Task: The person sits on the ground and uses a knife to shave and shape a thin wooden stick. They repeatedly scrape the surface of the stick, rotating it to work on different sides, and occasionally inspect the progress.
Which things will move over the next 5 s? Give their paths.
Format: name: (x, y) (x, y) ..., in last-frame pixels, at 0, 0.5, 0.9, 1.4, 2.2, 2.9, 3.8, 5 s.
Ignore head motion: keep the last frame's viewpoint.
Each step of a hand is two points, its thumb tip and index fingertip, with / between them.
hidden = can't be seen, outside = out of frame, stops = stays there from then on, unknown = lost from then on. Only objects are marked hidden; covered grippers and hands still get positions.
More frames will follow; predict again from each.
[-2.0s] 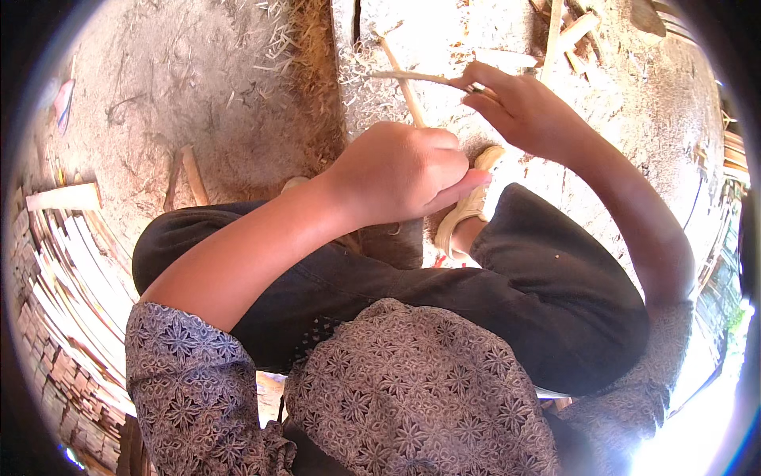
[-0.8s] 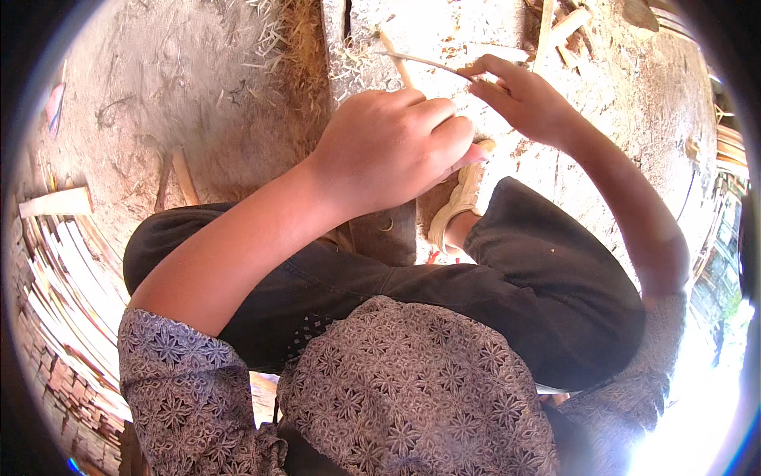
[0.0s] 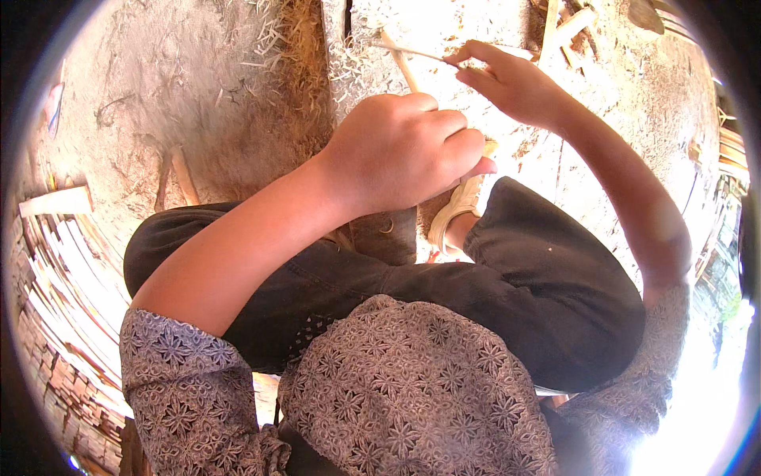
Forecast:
carving knife: (435, 57) (406, 40) (469, 101) (439, 68) (461, 93) (462, 91) (411, 31) (431, 49)
right hand: (460, 73)/(455, 62) (428, 56)/(429, 47) (497, 120)/(491, 109) (467, 88)/(465, 79) (488, 112)/(482, 102) (492, 112)/(485, 102) (429, 43)/(426, 35) (450, 65)/(447, 55)

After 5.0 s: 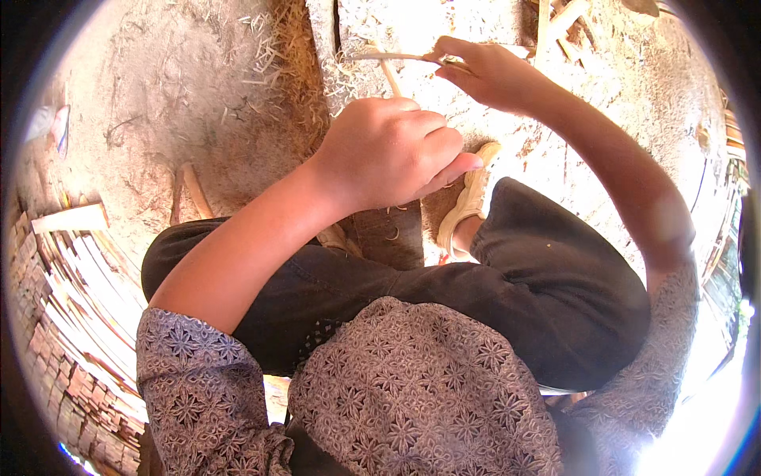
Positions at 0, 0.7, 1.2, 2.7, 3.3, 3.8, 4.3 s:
carving knife: (416, 57) (395, 39) (434, 75) (387, 47) (404, 42) (449, 103) (444, 91)
left hand: (460, 160)/(430, 151) (457, 151)/(431, 144) (460, 153)/(420, 139) (452, 164)/(411, 145) (458, 160)/(414, 146) (451, 166)/(411, 147) (450, 166)/(417, 151)
right hand: (436, 71)/(434, 61) (416, 51)/(415, 46) (461, 88)/(455, 79) (406, 56)/(413, 52) (416, 50)/(424, 46) (474, 120)/(474, 111) (471, 106)/(471, 98)

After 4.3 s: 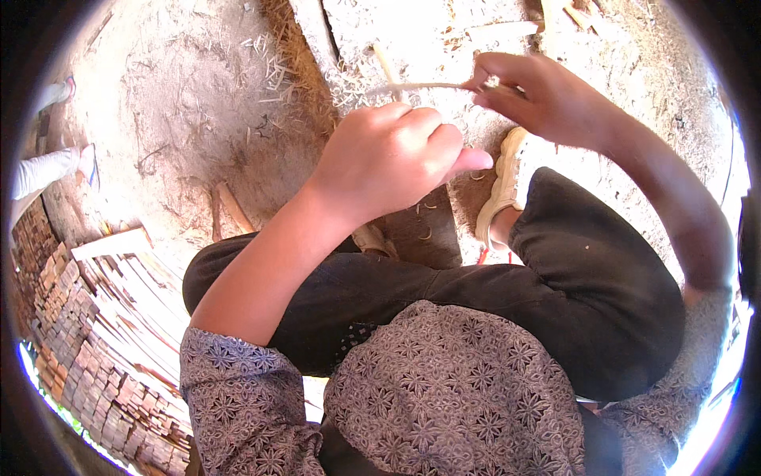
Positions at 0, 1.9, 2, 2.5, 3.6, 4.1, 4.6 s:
thin pale wooden stick: (396, 92) (405, 92) (410, 97) (351, 109) (368, 118) (349, 120) (358, 120)
carving knife: (449, 84) (425, 77) (432, 80) (385, 77) (419, 88) (359, 94) (414, 93)
left hand: (467, 163)/(429, 152) (486, 164)/(444, 159) (492, 169)/(448, 164) (403, 137)/(338, 126) (369, 132)/(340, 148) (344, 129)/(327, 140) (349, 147)/(325, 167)
right hand: (480, 96)/(480, 87) (452, 87)/(455, 76) (459, 91)/(461, 80) (410, 87)/(415, 80) (457, 111)/(425, 84) (440, 126)/(387, 89) (456, 113)/(443, 97)

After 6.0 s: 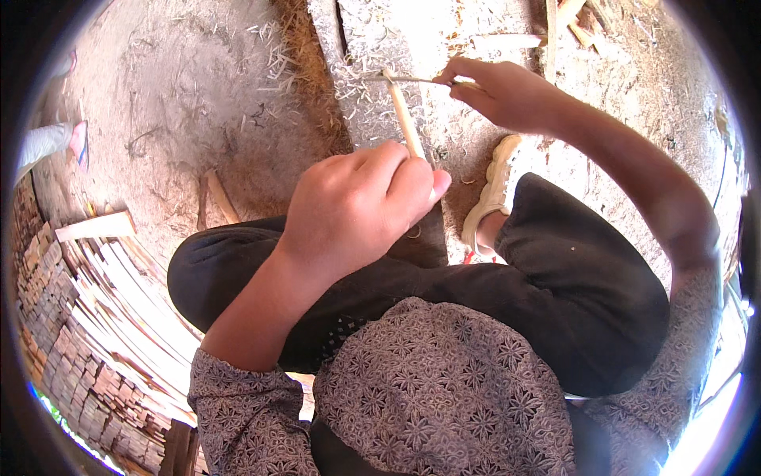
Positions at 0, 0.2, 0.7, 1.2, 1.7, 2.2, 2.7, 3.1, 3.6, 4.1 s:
thin pale wooden stick: (409, 131) (403, 139) (405, 130) (409, 134) (398, 127) (411, 133) (423, 133) (411, 133) (415, 126) (412, 114)
carving knife: (427, 81) (444, 124) (439, 80) (413, 88) (441, 71) (440, 73) (424, 71) (435, 111) (409, 89) (422, 85)
left hand: (429, 184)/(403, 188) (424, 188)/(396, 191) (423, 184)/(396, 185) (431, 196)/(401, 191) (406, 164)/(383, 162) (435, 206)/(431, 190) (449, 206)/(443, 190) (438, 206)/(430, 187) (449, 199)/(439, 183) (457, 190)/(444, 172)
right hand: (457, 93)/(449, 84) (480, 132)/(467, 121) (465, 93)/(457, 86) (443, 98)/(437, 90) (464, 79)/(457, 71) (470, 87)/(456, 77) (442, 84)/(436, 77) (459, 119)/(450, 110) (436, 97)/(432, 89) (448, 96)/(444, 85)

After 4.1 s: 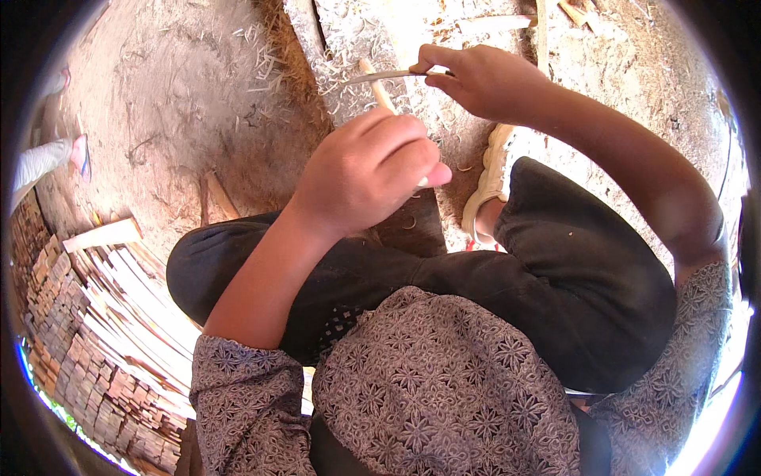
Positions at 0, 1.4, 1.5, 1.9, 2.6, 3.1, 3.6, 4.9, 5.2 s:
thin pale wooden stick: (385, 104) (339, 76) (339, 80) (347, 80) (343, 77) (370, 89) (379, 88) (369, 87) (364, 100)
carving knife: (402, 74) (378, 73) (361, 80) (381, 67) (414, 61) (409, 72) (388, 45) (385, 52) (403, 63)
left hand: (439, 177)/(422, 160) (317, 79)/(318, 90) (329, 83)/(319, 93) (336, 94)/(326, 105) (328, 93)/(321, 102) (401, 137)/(391, 133) (425, 141)/(409, 133) (447, 169)/(411, 147) (446, 193)/(396, 159)
right hand: (429, 82)/(425, 71) (427, 105)/(400, 78) (423, 110)/(398, 86) (415, 98)/(390, 73) (450, 79)/(435, 62) (467, 96)/(435, 76) (435, 62)/(404, 47) (413, 62)/(407, 53) (428, 65)/(417, 59)

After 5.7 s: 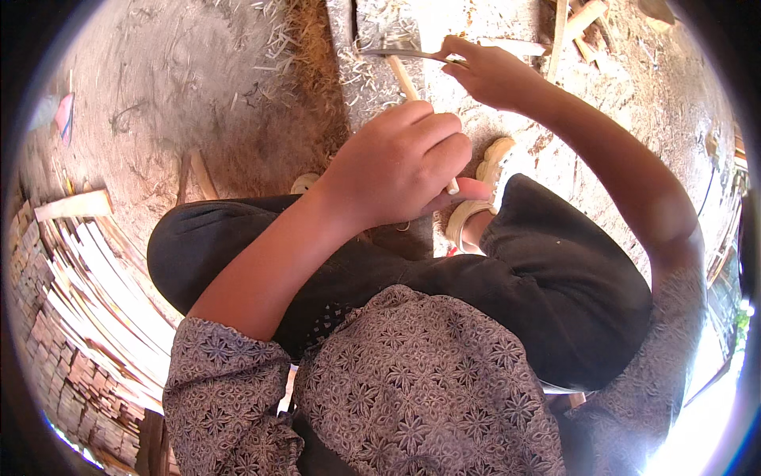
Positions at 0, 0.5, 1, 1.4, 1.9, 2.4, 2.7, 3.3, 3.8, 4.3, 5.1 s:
thin pale wooden stick: (411, 95) (371, 148) (404, 83) (404, 75) (404, 69) (404, 70) (395, 81) (406, 90) (379, 87) (354, 74) (386, 78)
carving knife: (426, 55) (409, 78) (419, 67) (424, 64) (420, 64) (411, 64) (430, 67) (427, 55) (453, 81) (509, 82) (531, 131)
left hand: (480, 198)/(438, 163) (429, 143)/(385, 143) (424, 149)/(381, 147) (414, 123)/(379, 131) (404, 106)/(369, 119) (413, 111)/(371, 120) (430, 148)/(381, 130) (459, 183)/(409, 151) (331, 122)/(350, 62) (286, 71)/(288, 9) (339, 77)/(353, 19)
right hand: (439, 68)/(437, 60) (438, 98)/(430, 79) (427, 90)/(424, 76) (434, 87)/(431, 73) (431, 85)/(427, 69) (432, 82)/(430, 67) (451, 85)/(441, 69) (456, 76)/(441, 61) (467, 98)/(454, 70) (510, 114)/(513, 107) (518, 132)/(522, 135)

